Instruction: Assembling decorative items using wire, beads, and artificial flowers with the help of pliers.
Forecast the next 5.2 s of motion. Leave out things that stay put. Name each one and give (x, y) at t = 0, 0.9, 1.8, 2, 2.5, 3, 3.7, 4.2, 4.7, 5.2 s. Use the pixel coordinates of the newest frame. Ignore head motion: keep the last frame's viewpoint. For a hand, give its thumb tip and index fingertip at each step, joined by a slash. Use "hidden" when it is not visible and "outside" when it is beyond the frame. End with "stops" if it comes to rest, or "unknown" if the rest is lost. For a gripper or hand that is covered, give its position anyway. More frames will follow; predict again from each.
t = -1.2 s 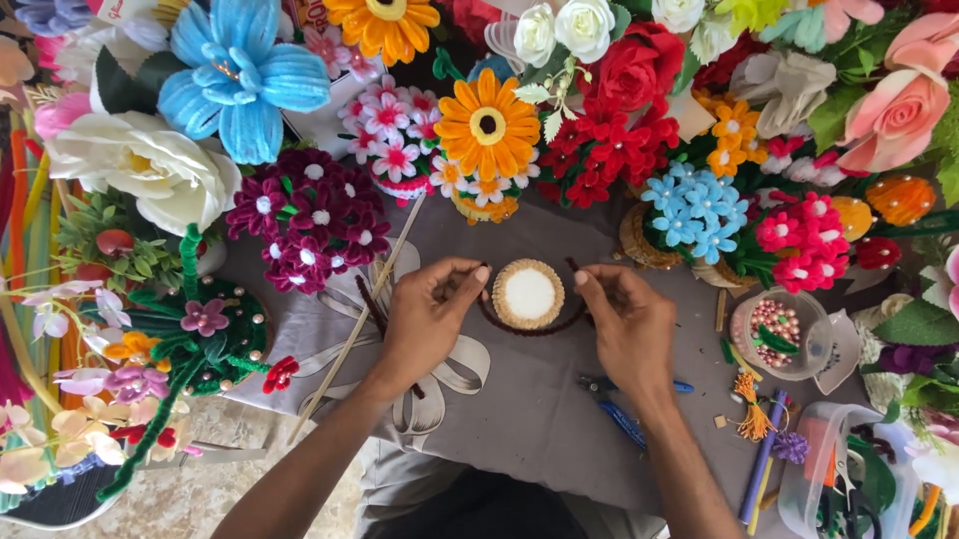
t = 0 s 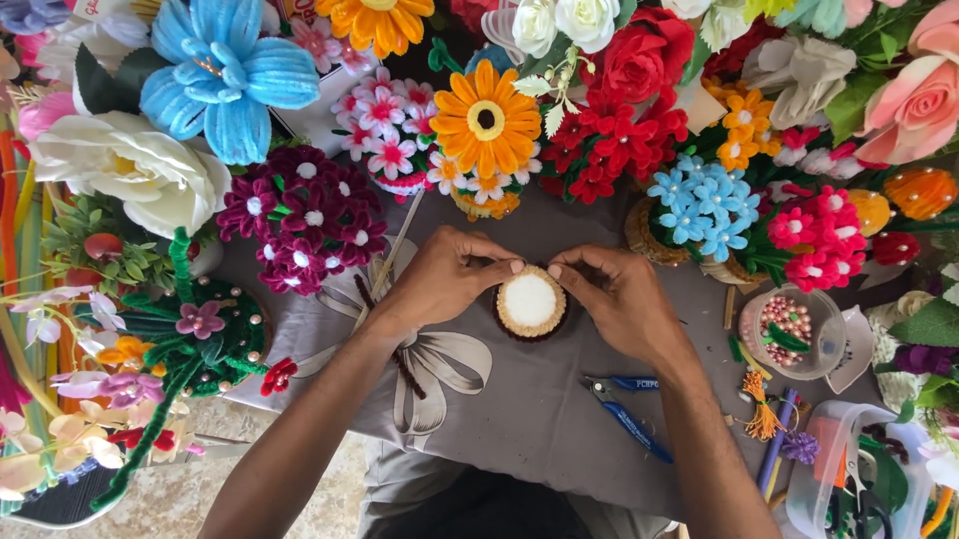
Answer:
long dark brown pipe cleaner: (530, 340) (532, 340) (528, 342) (526, 347) (525, 348) (508, 342) (499, 349) (513, 341) (523, 379) (571, 409)
left hand: (521, 263)/(527, 259) (508, 254)/(517, 253) (525, 263)/(532, 262) (526, 266)/(532, 265) (464, 254)/(477, 256) (436, 255)/(449, 259) (427, 244)/(433, 247) (424, 248)/(435, 252) (590, 482)/(587, 442) (613, 413)/(630, 397)
right hand: (555, 265)/(545, 264) (567, 264)/(564, 265) (549, 266)/(540, 256) (546, 269)/(537, 259) (599, 344)/(595, 319) (578, 429)/(571, 445) (565, 452)/(569, 471) (586, 440)/(580, 451) (620, 452)/(610, 443) (636, 434)/(645, 373)

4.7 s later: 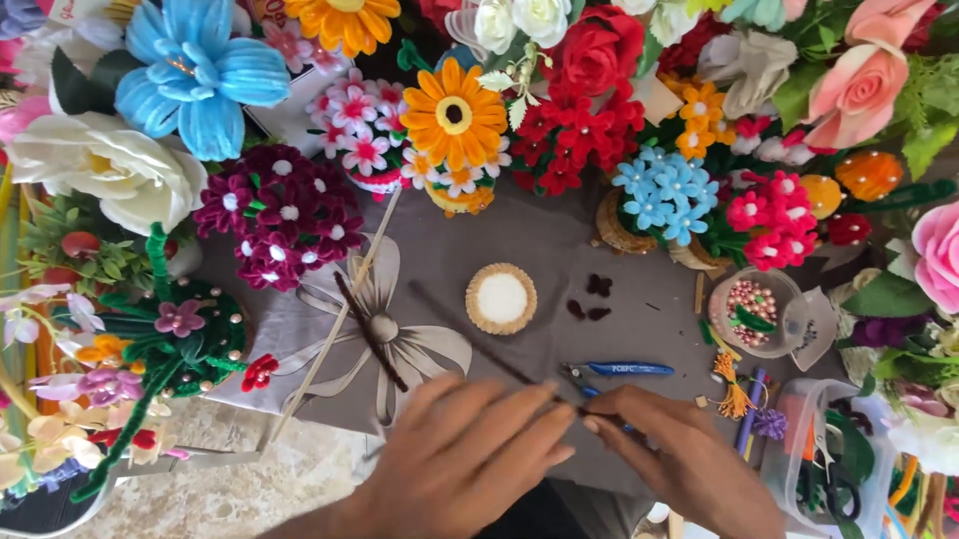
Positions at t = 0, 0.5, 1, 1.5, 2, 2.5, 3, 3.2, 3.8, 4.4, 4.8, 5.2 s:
long dark brown pipe cleaner: (498, 364) (532, 389) (529, 358) (554, 357) (571, 364) (581, 370) (593, 372) (593, 370) (590, 363) (441, 337) (459, 313) (459, 313)
blue-handled cutting pliers: (602, 377) (604, 381) (618, 393) (656, 385) (661, 393) (670, 405) (677, 404) (679, 400) (688, 398) (668, 375) (632, 353) (627, 360)
left hand: (557, 452)/(552, 413) (581, 389)/(599, 375) (584, 354)/(595, 353) (625, 346)/(627, 333) (641, 352)/(647, 340) (657, 361)/(661, 355) (671, 366)/(674, 357) (675, 366)/(675, 359) (667, 359)/(668, 359) (390, 250)/(398, 237) (413, 287)/(384, 247) (325, 380)/(390, 332)
right hand: (591, 428)/(582, 421) (608, 413)/(616, 355) (614, 427)/(636, 373) (656, 407)/(643, 365) (663, 414)/(653, 383) (670, 416)/(658, 408) (675, 415)/(661, 444) (678, 413)/(664, 446) (687, 409)/(672, 416) (654, 387)/(682, 375) (614, 373)/(667, 342) (607, 380)/(664, 342)

